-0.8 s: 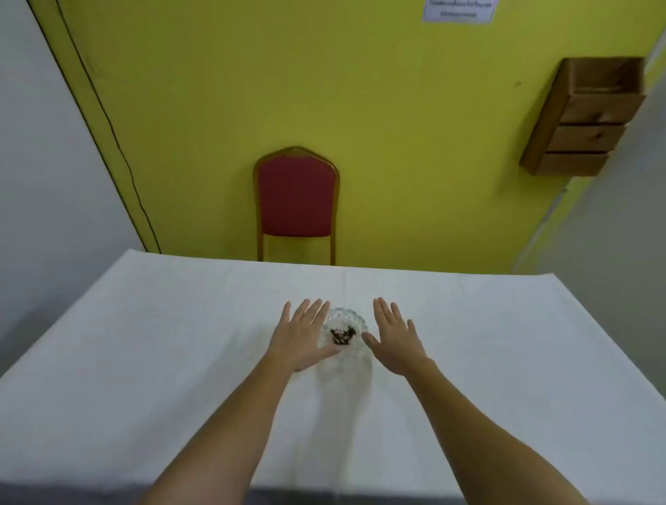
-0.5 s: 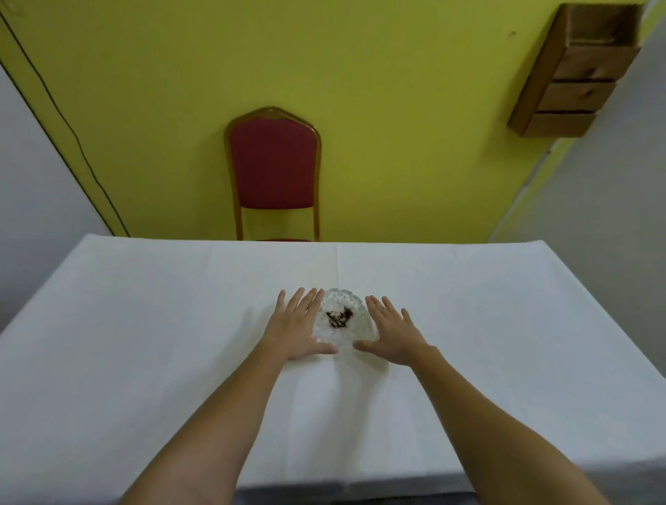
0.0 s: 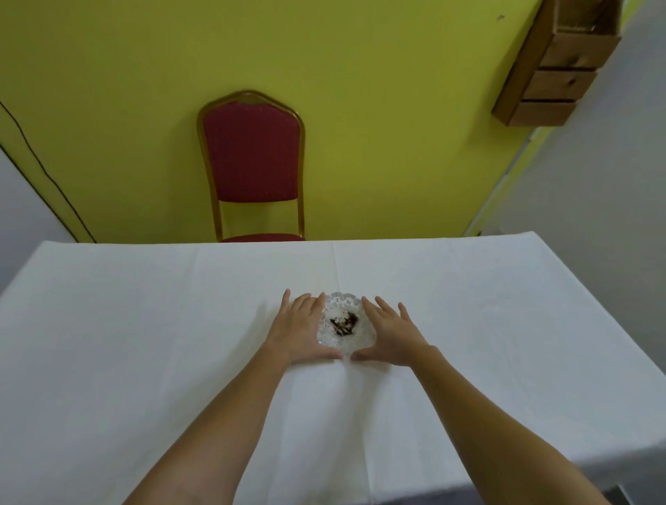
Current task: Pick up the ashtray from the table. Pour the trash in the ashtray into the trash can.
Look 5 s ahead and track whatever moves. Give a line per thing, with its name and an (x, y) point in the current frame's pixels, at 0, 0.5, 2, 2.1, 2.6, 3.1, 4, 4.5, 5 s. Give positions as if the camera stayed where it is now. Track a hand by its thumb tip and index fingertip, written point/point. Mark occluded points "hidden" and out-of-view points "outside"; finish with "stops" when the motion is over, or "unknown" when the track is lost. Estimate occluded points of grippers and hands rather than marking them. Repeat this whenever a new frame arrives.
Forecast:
clear glass ashtray: (344, 323) (345, 323) outside outside outside outside outside outside outside
clump of burnt matchsticks: (344, 325) (344, 325) outside outside outside outside outside outside hidden
left hand: (345, 352)/(322, 289) (341, 353)/(326, 288) outside outside outside outside outside outside outside
right hand: (348, 354)/(364, 294) (346, 351)/(362, 294) outside outside outside outside outside outside outside

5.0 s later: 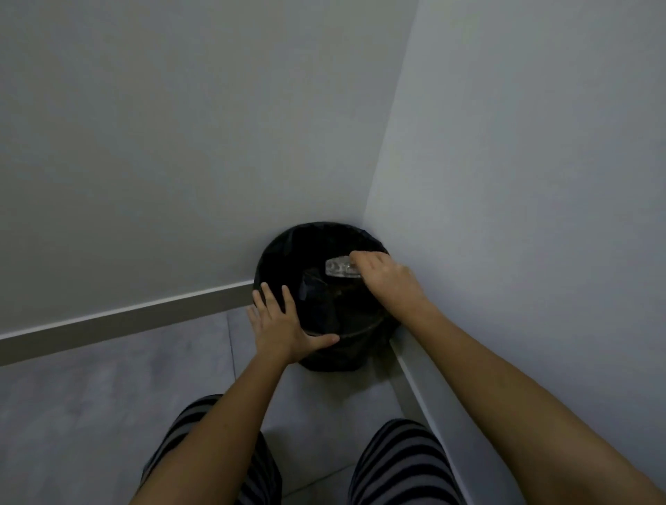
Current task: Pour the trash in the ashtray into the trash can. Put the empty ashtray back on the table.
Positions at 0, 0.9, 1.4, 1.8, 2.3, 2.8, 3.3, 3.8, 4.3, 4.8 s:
clear glass ashtray: (349, 268) (365, 310) (362, 309) (359, 304) (363, 281) (341, 270) (290, 164) hidden hidden hidden
left hand: (337, 336)/(282, 283) (337, 334)/(290, 279) (339, 331)/(289, 278) (342, 331)/(289, 278) (355, 333)/(313, 262) (352, 300)/(314, 234) (305, 218)/(244, 105) unknown
right hand: (369, 269)/(357, 257) (377, 293)/(371, 295) (374, 295)/(369, 295) (381, 291)/(373, 290) (374, 274)/(380, 267) (352, 293)/(352, 244) (305, 208)/(304, 114) unknown

